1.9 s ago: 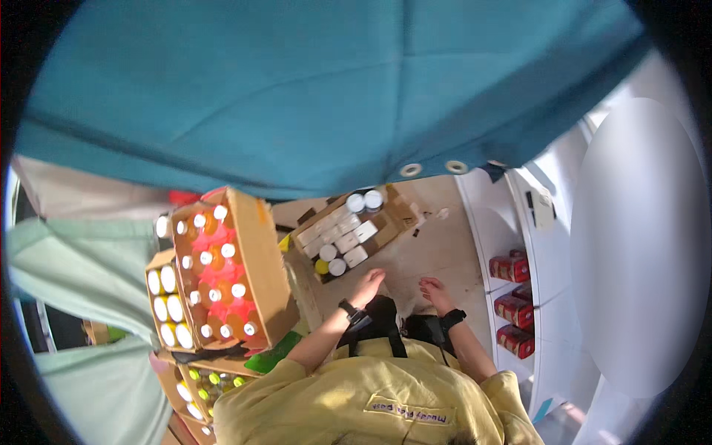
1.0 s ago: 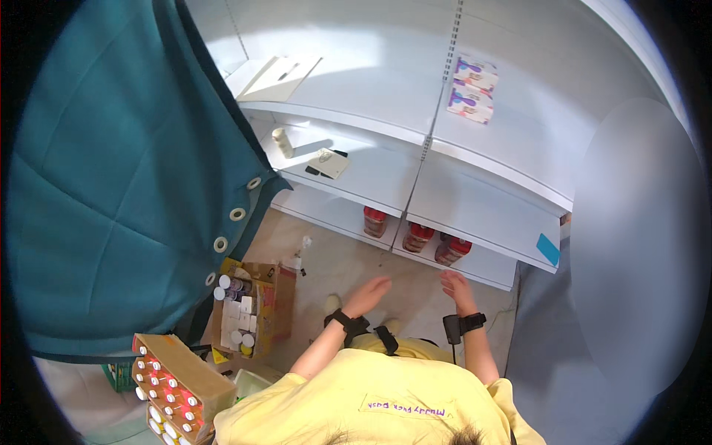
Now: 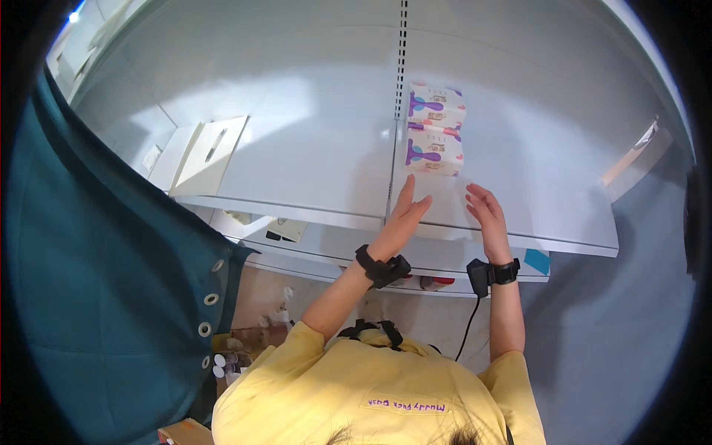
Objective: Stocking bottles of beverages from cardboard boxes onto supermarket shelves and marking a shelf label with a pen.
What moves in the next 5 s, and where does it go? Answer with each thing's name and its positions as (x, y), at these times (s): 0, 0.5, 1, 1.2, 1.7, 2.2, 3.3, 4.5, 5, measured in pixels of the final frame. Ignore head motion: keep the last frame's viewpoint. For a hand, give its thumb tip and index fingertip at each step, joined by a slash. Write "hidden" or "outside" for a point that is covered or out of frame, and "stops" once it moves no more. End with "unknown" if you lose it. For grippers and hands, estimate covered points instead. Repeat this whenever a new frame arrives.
white and purple tissue pack: (434, 154) (434, 152) (426, 154) (422, 150) (421, 170) (392, 237) (251, 399) (245, 375) (261, 370)
left hand: (427, 200)/(414, 178) (432, 179)/(408, 161) (437, 176)/(409, 165) (440, 173)/(411, 163) (437, 200)/(408, 188) (400, 267)/(366, 251) (265, 406)/(253, 406) (255, 376)/(256, 382) (264, 372)/(269, 377)
right hand: (475, 199)/(470, 188) (460, 155)/(463, 146) (453, 161)/(453, 143) (446, 163)/(450, 140) (439, 191)/(439, 168) (409, 242)/(406, 208) (258, 392)/(248, 381) (245, 367)/(245, 363) (265, 364)/(264, 359)

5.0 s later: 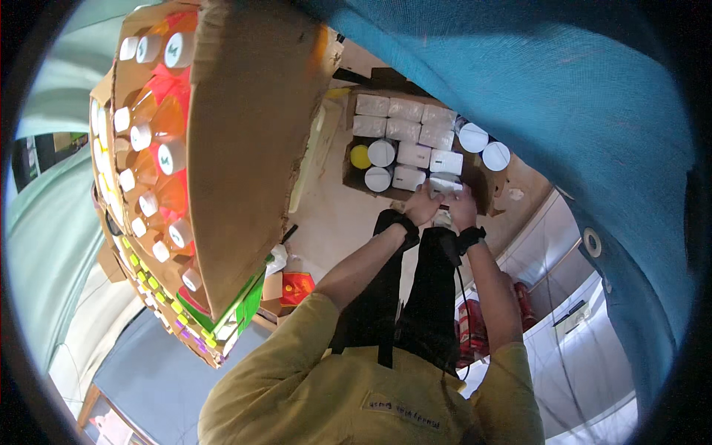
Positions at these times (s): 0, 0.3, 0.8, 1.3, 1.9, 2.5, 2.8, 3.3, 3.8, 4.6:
left hand: (440, 196)/(425, 180) (432, 192)/(430, 187) (433, 193)/(433, 191) (417, 208)/(415, 206) (414, 247)/(416, 237) (457, 386)/(463, 374) (447, 431)/(453, 421) outside outside outside
right hand: (451, 190)/(457, 183) (445, 189)/(459, 182) (441, 180)/(452, 177) (438, 208)/(449, 199) (459, 309)/(465, 301) (441, 408)/(446, 401) (435, 441)/(441, 434) outside outside outside

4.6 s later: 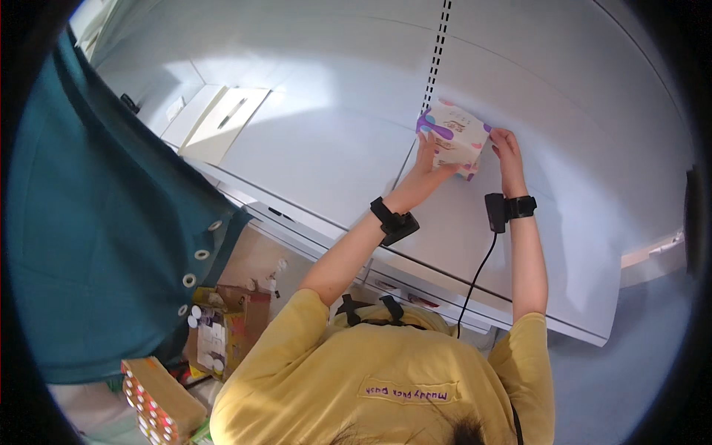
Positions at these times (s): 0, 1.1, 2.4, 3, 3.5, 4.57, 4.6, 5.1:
white and purple tissue pack: (454, 131) (296, 291) (193, 348) (198, 327) (205, 324) (206, 323) (207, 323) (213, 315)
left hand: (454, 165)/(429, 131) (329, 319)/(267, 287) (208, 355)/(195, 351) (208, 334)/(206, 332) (214, 328)/(212, 327) (219, 322)/(215, 323) (219, 322)/(216, 323) (227, 316)/(224, 321)
right hand: (493, 135)/(492, 130) (345, 277)/(337, 245) (211, 339)/(205, 328) (211, 322)/(209, 315) (215, 319)/(216, 313) (217, 319)/(217, 310) (218, 319)/(218, 310) (226, 305)/(224, 301)

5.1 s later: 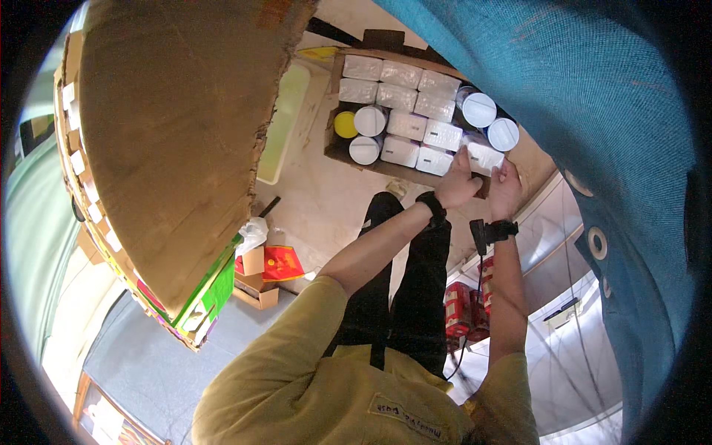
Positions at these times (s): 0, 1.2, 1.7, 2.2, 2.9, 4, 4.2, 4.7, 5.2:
white and purple tissue pack: (484, 157) (475, 145) stops
left hand: (476, 180)/(460, 144) (473, 173)/(459, 148) (448, 177)/(447, 172) (413, 230)/(415, 221) (443, 303)/(449, 288) outside outside outside/(490, 444) outside/(503, 441)
right hand: (494, 168)/(500, 157) (479, 160)/(495, 151) (481, 198)/(491, 188) (447, 274)/(456, 267) (416, 356)/(421, 351) outside outside outside/(472, 440) (479, 440)/(482, 434)

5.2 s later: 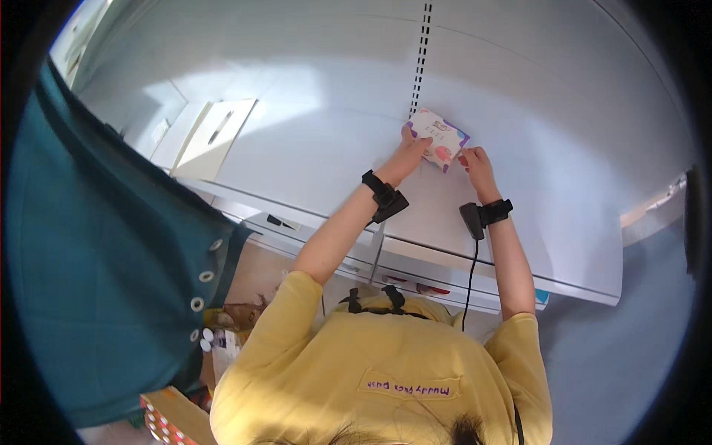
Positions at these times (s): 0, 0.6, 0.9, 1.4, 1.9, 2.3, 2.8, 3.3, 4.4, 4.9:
white and purple tissue pack: (437, 138) (427, 138) (426, 160) (356, 235) (235, 340) (226, 372) (226, 368) (227, 347) (242, 339) (244, 335)
left hand: (431, 139)/(411, 127) (440, 167)/(416, 146) (431, 185)/(403, 165) (369, 269)/(319, 246) (246, 362)/(217, 352) (230, 385)/(219, 380) (233, 378)/(228, 375) (235, 353)/(233, 354) (240, 348)/(249, 346) (250, 339)/(251, 340)
right hand: (464, 150)/(465, 147) (451, 150)/(448, 145) (446, 172)/(445, 160) (389, 238)/(385, 210) (253, 332)/(245, 314) (234, 363)/(229, 352) (231, 359)/(232, 352) (233, 341)/(233, 334) (241, 333)/(243, 327) (242, 329)/(241, 325)

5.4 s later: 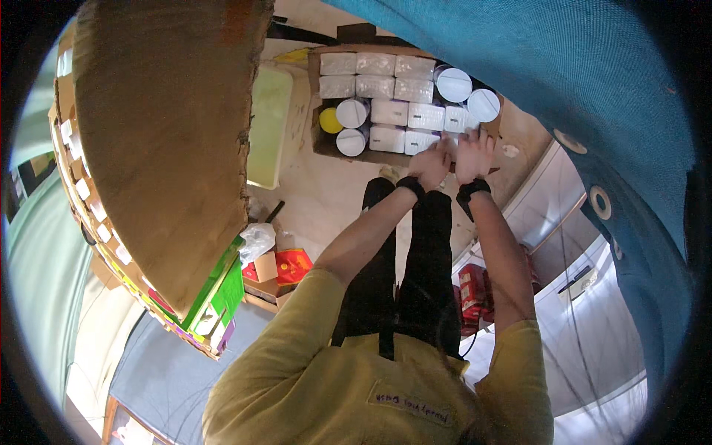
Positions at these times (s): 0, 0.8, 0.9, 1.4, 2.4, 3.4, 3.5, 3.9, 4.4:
pen: (636, 375) (636, 375) (636, 375) (636, 375) (636, 375) (646, 349) (648, 348) (647, 352) (649, 354)
left hand: (447, 156)/(443, 145) (428, 179)/(428, 168) (423, 187)/(421, 176) (496, 270)/(497, 252) (605, 385)/(619, 376) (631, 362)/(649, 352) (632, 361)/(650, 352) (630, 361)/(648, 356) (636, 358)/(650, 354)
right hand: (461, 144)/(464, 139) (446, 204)/(451, 193) (448, 235)/(453, 225) (501, 330)/(508, 317) (576, 407)/(581, 397) (645, 341)/(637, 337) (652, 345)/(648, 340) (656, 343)/(653, 337) (658, 346)/(652, 339)

